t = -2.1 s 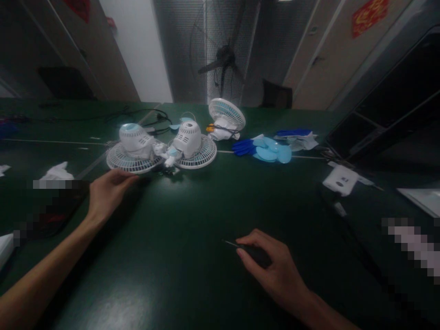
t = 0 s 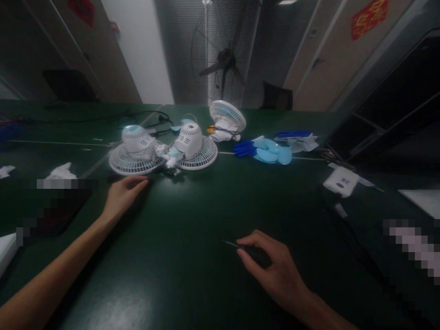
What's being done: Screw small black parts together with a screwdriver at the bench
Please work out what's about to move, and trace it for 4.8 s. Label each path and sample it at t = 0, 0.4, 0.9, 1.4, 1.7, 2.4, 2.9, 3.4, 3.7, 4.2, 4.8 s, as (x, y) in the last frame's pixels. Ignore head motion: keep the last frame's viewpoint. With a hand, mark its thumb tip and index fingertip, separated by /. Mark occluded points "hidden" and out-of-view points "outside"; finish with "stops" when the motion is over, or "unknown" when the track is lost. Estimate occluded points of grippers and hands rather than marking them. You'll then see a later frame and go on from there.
black-handled screwdriver: (252, 251) (249, 252) (249, 259) (248, 260) (249, 261) (246, 256) (251, 254) stops
small black part: (145, 182) (204, 226) (215, 247) (214, 248) (215, 248) (212, 245) (170, 192) hidden hidden hidden hidden
left hand: (148, 182)/(146, 180) (203, 230)/(207, 226) (212, 254)/(220, 246) (212, 255)/(220, 247) (212, 255)/(220, 248) (212, 253)/(219, 246) (166, 197)/(170, 191) (136, 188)/(142, 177) (132, 191)/(141, 179) (142, 187)/(141, 180) (144, 185)/(141, 178)
right hand: (243, 251)/(238, 249) (241, 253)/(236, 251) (243, 258)/(237, 256) (242, 259)/(236, 257) (242, 261)/(235, 259) (239, 256)/(233, 252) (243, 255)/(238, 251) stops

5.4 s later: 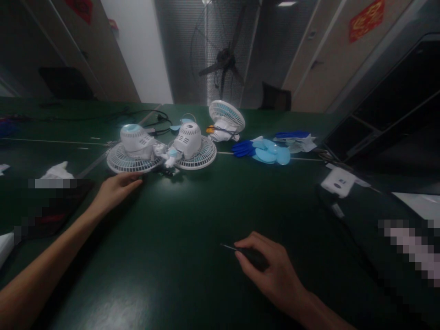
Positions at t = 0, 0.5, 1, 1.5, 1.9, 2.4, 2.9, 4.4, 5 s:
small black part: hidden (178, 197) (214, 245) (212, 246) (205, 253) (171, 213) (171, 213) (144, 185) (143, 184)
left hand: (144, 181)/(141, 175) (175, 204)/(184, 195) (211, 251)/(222, 239) (212, 255)/(222, 244) (194, 256)/(210, 255) (155, 196)/(157, 194) (146, 204)/(149, 202) (146, 189)/(144, 183) (146, 197)/(142, 196)

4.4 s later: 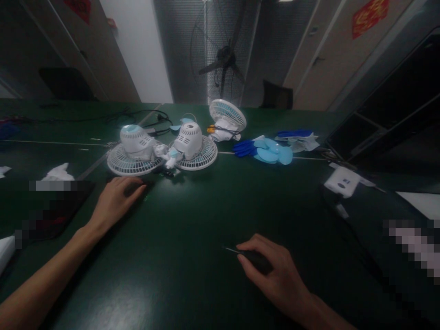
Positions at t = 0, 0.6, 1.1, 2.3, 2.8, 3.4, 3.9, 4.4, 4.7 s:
small black part: hidden hidden hidden (181, 211) (213, 249) (191, 213) hidden hidden hidden
left hand: (146, 190)/(144, 185) (147, 199)/(143, 198) (141, 184)/(138, 178) (180, 215)/(182, 210) (218, 256)/(220, 249) (185, 217)/(193, 209) (137, 183)/(134, 176) (140, 190)/(138, 180) (138, 192)/(134, 186)

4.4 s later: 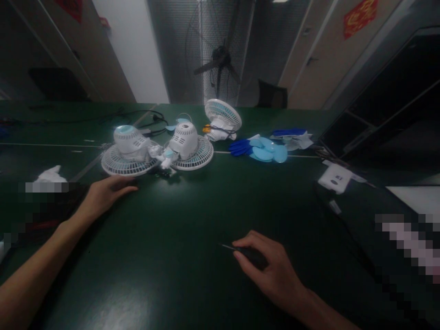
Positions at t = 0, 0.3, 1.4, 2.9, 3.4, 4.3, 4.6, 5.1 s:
small black part: hidden hidden hidden (124, 183) (126, 186) (127, 188) (129, 188) (146, 191)
left hand: (136, 191)/(133, 181) (134, 193)/(129, 187) (124, 183)/(125, 177) (125, 187)/(123, 180) (127, 189)/(122, 187) (130, 190)/(122, 189) (130, 190)/(125, 188) (149, 194)/(145, 194)

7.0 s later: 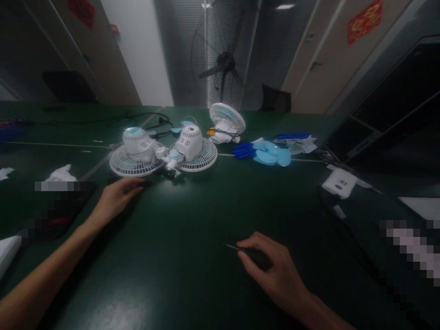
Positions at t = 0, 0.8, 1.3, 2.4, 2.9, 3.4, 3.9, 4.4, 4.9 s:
small black part: hidden hidden (148, 181) (214, 246) (215, 248) (169, 195) hidden hidden hidden
left hand: (146, 189)/(144, 182) (135, 187)/(132, 184) (147, 185)/(145, 180) (213, 254)/(219, 246) (213, 256)/(220, 249) (166, 202)/(165, 199) (135, 185)/(135, 180) (133, 181)/(131, 174) (137, 183)/(136, 176)

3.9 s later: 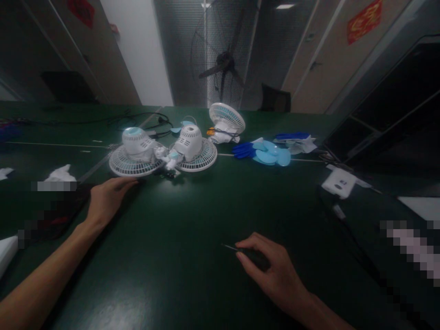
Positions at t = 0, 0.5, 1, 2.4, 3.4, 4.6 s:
small black part: hidden hidden hidden hidden (214, 248) (210, 266)
left hand: (135, 185)/(134, 180) (132, 181)/(131, 174) (137, 183)/(136, 176) (139, 182)/(137, 178) (212, 254)/(218, 247) (208, 273)/(220, 269)

